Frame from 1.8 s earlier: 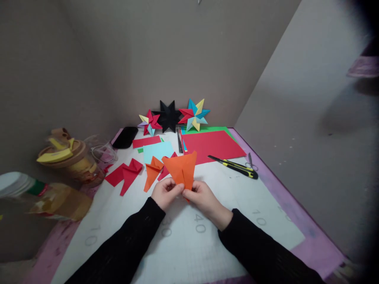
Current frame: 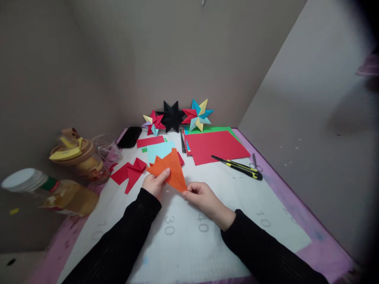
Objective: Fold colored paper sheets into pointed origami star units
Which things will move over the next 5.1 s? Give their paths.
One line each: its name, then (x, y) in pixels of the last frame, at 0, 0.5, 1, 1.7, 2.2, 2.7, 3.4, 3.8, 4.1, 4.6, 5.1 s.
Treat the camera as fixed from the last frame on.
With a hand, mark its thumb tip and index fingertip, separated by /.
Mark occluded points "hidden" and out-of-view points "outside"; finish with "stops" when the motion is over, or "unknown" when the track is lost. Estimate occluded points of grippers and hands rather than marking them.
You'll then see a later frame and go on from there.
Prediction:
orange folded paper piece: (169, 170) (179, 161) (176, 167) (155, 161) (170, 169) (180, 184) (180, 177) (190, 175) stops
left hand: (171, 169)/(170, 170) (156, 161)/(158, 161) (168, 169)/(167, 174) (171, 170)/(171, 173) (151, 159)/(154, 162) (173, 179)/(177, 171) (175, 174)/(170, 170) (178, 179)/(176, 164) (178, 185)/(179, 179) (179, 185)/(177, 183) (177, 185)/(175, 184)
right hand: (182, 193)/(191, 199) (186, 187)/(191, 194) (182, 193)/(190, 198) (180, 194)/(185, 199) (185, 186)/(190, 194) (201, 175)/(204, 181) (193, 183)/(185, 175) (198, 178)/(194, 175) (198, 180)/(195, 178) (198, 180)/(202, 180) (198, 183)/(203, 182)

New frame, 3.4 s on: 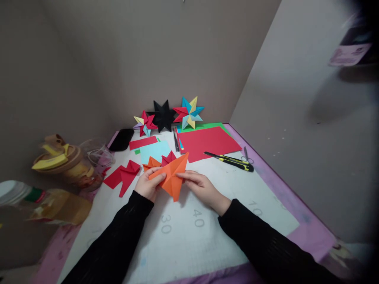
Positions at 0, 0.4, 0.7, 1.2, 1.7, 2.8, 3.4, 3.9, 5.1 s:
orange folded paper piece: (173, 176) (183, 173) (183, 171) (184, 170) (184, 171) (183, 171) (173, 180) (175, 183) (174, 175)
left hand: (168, 173)/(163, 170) (170, 178)/(168, 163) (171, 184)/(172, 178) (171, 184)/(170, 182) (170, 184)/(168, 184) (176, 189)/(169, 167) (176, 180)/(169, 174) (179, 183)/(177, 176) (178, 182)/(168, 166)
right hand: (186, 180)/(178, 174) (191, 175)/(187, 173) (190, 177)/(188, 175) (190, 177)/(195, 177) (190, 180)/(196, 179) (193, 172)/(198, 167) (186, 180)/(186, 179) (187, 183)/(183, 179) (185, 181)/(186, 180)

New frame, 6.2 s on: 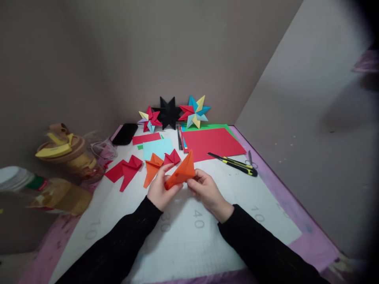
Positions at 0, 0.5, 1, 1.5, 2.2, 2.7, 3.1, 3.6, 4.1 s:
orange folded paper piece: (183, 172) (189, 170) (191, 171) (197, 165) (189, 170) (179, 172) (176, 169) (176, 171) (178, 172)
left hand: (182, 185)/(174, 165) (179, 183)/(175, 172) (177, 177)/(169, 176) (172, 172)/(161, 167) (167, 169)/(164, 173) (177, 176)/(175, 184) (174, 173)/(172, 180) (183, 180)/(181, 187) (183, 182)/(179, 189)
right hand: (188, 179)/(190, 180) (194, 172)/(195, 179) (191, 177)/(194, 184) (196, 170)/(199, 177) (188, 176)/(191, 182) (182, 182)/(186, 188) (184, 180)/(187, 184) (188, 175)/(189, 182) (186, 178)/(190, 187)

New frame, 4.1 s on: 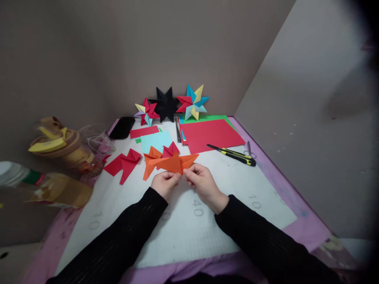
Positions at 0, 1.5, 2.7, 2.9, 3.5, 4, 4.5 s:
orange folded paper piece: (176, 164) (179, 165) (172, 162) (175, 162) (181, 185) (180, 179) (182, 176)
left hand: (181, 173)/(178, 180) (174, 165)/(166, 174) (173, 165)/(170, 170) (172, 165)/(170, 172) (183, 180)/(180, 176) (179, 172)/(171, 179) (180, 172)/(173, 179)
right hand: (184, 170)/(189, 178) (182, 172)/(185, 172) (182, 171)/(185, 172) (184, 168)/(189, 175) (191, 181)/(197, 180) (190, 171)/(192, 174) (186, 172)/(194, 177)

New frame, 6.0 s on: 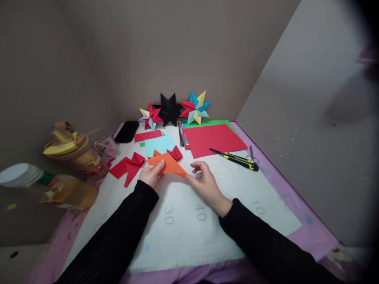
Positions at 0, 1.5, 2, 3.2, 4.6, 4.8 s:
orange folded paper piece: (168, 165) (187, 171) (194, 163) (174, 165) (178, 164) (179, 170)
left hand: (165, 160)/(165, 163) (169, 164)/(165, 172) (162, 158)/(159, 161) (177, 170)/(176, 169) (176, 168)/(171, 174) (183, 173)/(178, 176)
right hand: (189, 176)/(189, 167) (189, 174)/(185, 173) (197, 166)/(194, 167) (190, 171)/(188, 178) (188, 180)/(187, 181) (186, 181)/(186, 182)

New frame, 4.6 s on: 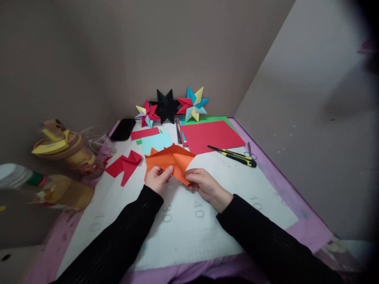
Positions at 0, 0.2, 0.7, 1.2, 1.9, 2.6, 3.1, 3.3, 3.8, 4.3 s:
orange folded paper piece: (175, 162) (176, 168) (181, 174) (182, 179) (183, 178) (185, 180) (184, 178) (188, 181) (188, 170) (189, 176)
left hand: (173, 166)/(168, 173) (180, 171)/(176, 174) (180, 171)/(179, 171) (181, 172)/(177, 168) (181, 172)/(178, 170) (179, 171)/(181, 173) (184, 180)/(182, 166) (185, 179)/(183, 177) (183, 176)/(180, 170) (182, 176)/(184, 177)
right hand: (185, 178)/(184, 179) (183, 179)/(184, 180) (185, 173)/(186, 176) (187, 171)/(188, 173) (190, 170)/(188, 173) (193, 176)/(189, 178) (192, 174)/(189, 177) (192, 175)/(190, 175) (190, 175)/(187, 174) (187, 176)/(187, 173)

